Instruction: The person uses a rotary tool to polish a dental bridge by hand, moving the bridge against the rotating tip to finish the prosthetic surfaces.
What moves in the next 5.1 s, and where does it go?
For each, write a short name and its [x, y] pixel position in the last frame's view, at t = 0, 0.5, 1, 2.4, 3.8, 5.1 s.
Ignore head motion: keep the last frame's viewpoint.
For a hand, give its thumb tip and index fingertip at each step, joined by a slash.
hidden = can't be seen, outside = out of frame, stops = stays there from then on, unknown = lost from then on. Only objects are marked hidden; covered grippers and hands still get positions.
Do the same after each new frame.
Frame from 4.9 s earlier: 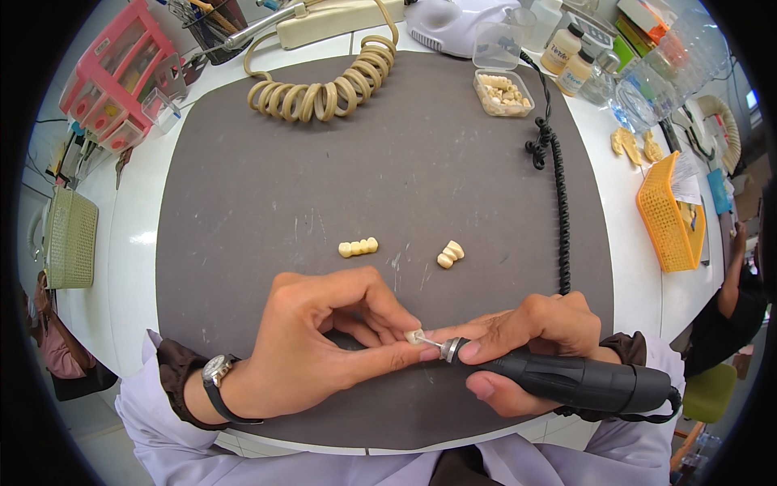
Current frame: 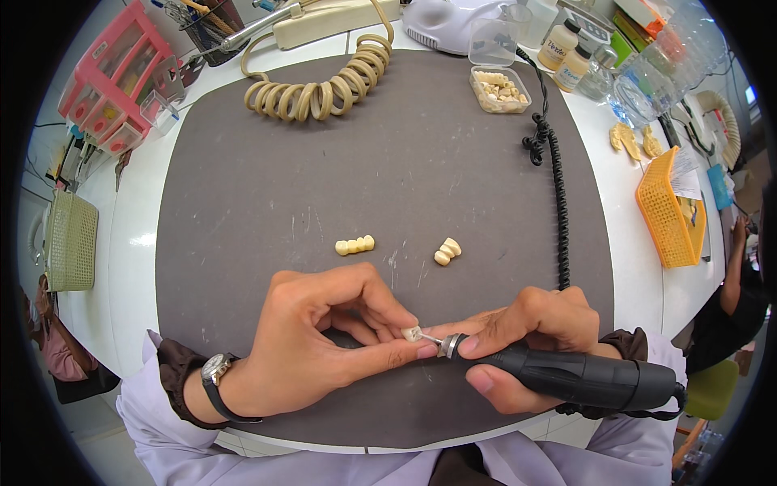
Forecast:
black handheld rotary tool: [567, 373] [566, 371] [567, 370] [569, 367] [576, 317] [566, 321]
small ivory dental crown with a hole: [412, 333] [411, 333] hidden [422, 315] [436, 338] [436, 341]
right hand: [465, 378]/[471, 350] [466, 377]/[469, 348] [467, 375]/[469, 346] [483, 365]/[505, 324] [504, 357]/[511, 321] [490, 360]/[504, 332]

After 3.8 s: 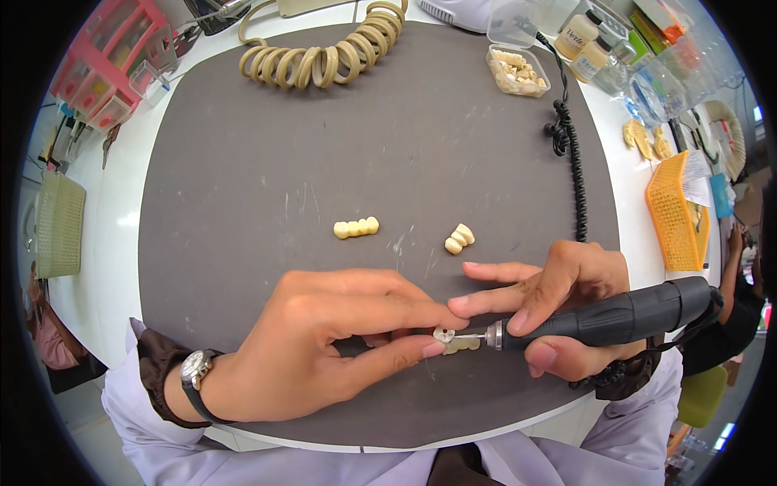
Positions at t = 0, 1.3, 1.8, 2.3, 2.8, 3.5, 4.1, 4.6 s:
black handheld rotary tool: [597, 321] [585, 323] [587, 323] [585, 323] [584, 326] [589, 319] [586, 331] [582, 335]
right hand: [520, 360]/[529, 321] [503, 362]/[518, 331] [508, 361]/[524, 325] [506, 363]/[520, 327] [502, 374]/[519, 331] [508, 375]/[524, 327] [501, 382]/[518, 336] [493, 376]/[514, 339]

